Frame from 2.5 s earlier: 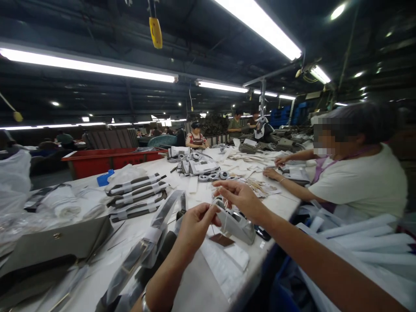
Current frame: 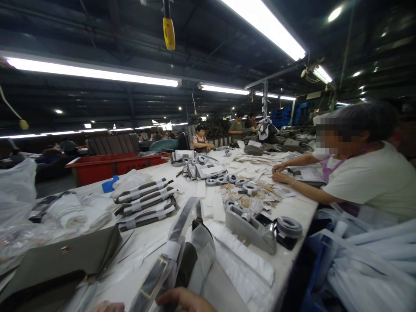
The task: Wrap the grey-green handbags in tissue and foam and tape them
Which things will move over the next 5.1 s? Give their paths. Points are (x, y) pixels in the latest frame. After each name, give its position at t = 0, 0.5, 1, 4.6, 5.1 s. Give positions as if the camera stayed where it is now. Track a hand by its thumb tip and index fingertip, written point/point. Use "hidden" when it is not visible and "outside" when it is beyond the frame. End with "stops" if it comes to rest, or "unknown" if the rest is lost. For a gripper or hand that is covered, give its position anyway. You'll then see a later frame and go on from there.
grey-green handbag with gold clasp: (64, 264) (64, 264) (64, 264) (73, 256) (82, 245)

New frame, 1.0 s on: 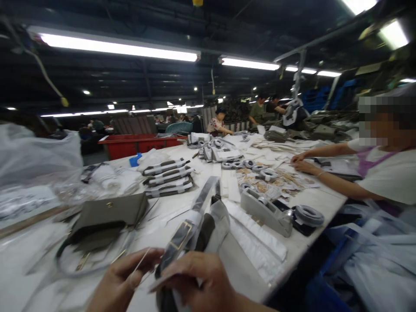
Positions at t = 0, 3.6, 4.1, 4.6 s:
grey-green handbag with gold clasp: (109, 218) (119, 208) (125, 201) (164, 227)

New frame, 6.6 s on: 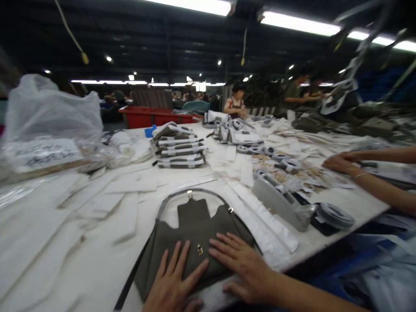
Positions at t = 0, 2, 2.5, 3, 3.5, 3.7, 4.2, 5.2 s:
grey-green handbag with gold clasp: (197, 251) (188, 245) (195, 257) (198, 251) stops
white tissue sheet: hidden (50, 256) (161, 232) (170, 236) (188, 239) (187, 242) (192, 247) (200, 242)
right hand: (225, 294)/(210, 254) (57, 275)/(27, 299) (203, 214)/(190, 222) (197, 257)/(172, 238) (219, 254)/(198, 243) (215, 270)/(192, 256) (213, 275)/(191, 260) (218, 257)/(203, 241)

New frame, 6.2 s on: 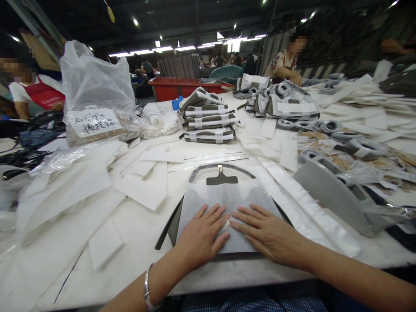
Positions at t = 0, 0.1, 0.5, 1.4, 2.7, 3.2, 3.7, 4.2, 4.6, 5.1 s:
grey-green handbag with gold clasp: (226, 221) (226, 221) (226, 221) (226, 221) (226, 221) (226, 221) (226, 210) (225, 220) (226, 222) (232, 235)
white tissue sheet: (228, 217) (228, 215) (226, 212) (226, 216) (234, 234) (227, 190) (224, 192) (225, 205) (226, 211) (236, 232)
left hand: (228, 236)/(230, 216) (228, 237)/(230, 215) (226, 242)/(229, 216) (211, 239)/(225, 225) (213, 271)/(226, 260) (214, 210)/(218, 202) (216, 209)/(212, 204) (212, 208)/(207, 213) (214, 209)/(218, 204) (226, 259)/(232, 225)
right hand: (247, 237)/(230, 224) (247, 237)/(229, 224) (248, 246)/(231, 221) (257, 269)/(242, 228) unknown

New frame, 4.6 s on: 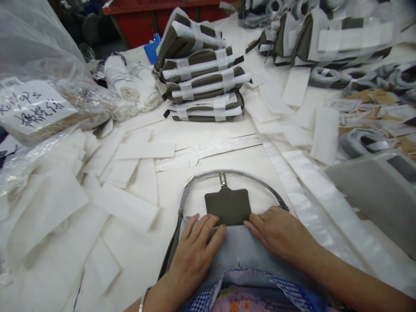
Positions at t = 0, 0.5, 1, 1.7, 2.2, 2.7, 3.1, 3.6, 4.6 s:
grey-green handbag with gold clasp: (234, 250) (244, 282) outside outside outside outside outside outside outside
white tissue sheet: (235, 250) (246, 269) (248, 271) (241, 294) (247, 288) stops
left hand: (218, 240)/(223, 229) (235, 301)/(242, 261) (236, 305)/(242, 267) outside/(237, 304) outside outside outside outside/(242, 310) (236, 300)/(241, 287)
right hand: (247, 224)/(256, 229) (248, 223)/(252, 220) (224, 210)/(214, 200) (245, 279)/(230, 280) (240, 286)/(230, 280) (244, 298)/(233, 292) (248, 296)/(236, 290) (239, 274)/(228, 270) (231, 223)/(220, 218)

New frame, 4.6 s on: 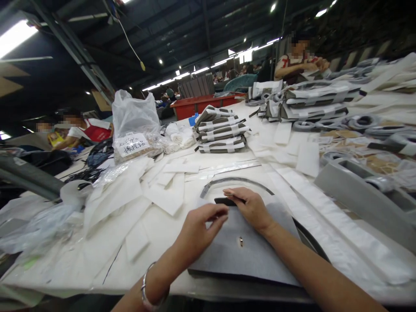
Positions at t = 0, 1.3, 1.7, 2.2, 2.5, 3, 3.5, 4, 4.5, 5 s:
grey-green handbag with gold clasp: (242, 238) (239, 237) (240, 236) (243, 235) (249, 234) (244, 236) (243, 238) (245, 240) (249, 249) (249, 249)
white tissue sheet: (244, 241) (244, 241) (244, 241) (244, 241) (244, 241) (244, 241) (241, 238) (240, 235) (238, 222) (233, 200)
left hand: (227, 220)/(231, 214) (221, 201)/(221, 204) (218, 189)/(218, 197) (188, 209)/(185, 209) outside/(158, 305) (214, 298)/(217, 272) (240, 280)/(250, 258) (239, 279)/(248, 254) (221, 259)/(221, 227) (219, 216)/(225, 208)
right hand: (230, 195)/(223, 192) (231, 200)/(219, 187) (230, 202)/(219, 188) (230, 199)/(222, 196) (228, 200)/(222, 197) (227, 201)/(221, 198) (228, 199)/(220, 198) (251, 271)/(235, 239) (260, 252)/(241, 224) (249, 217)/(235, 199)

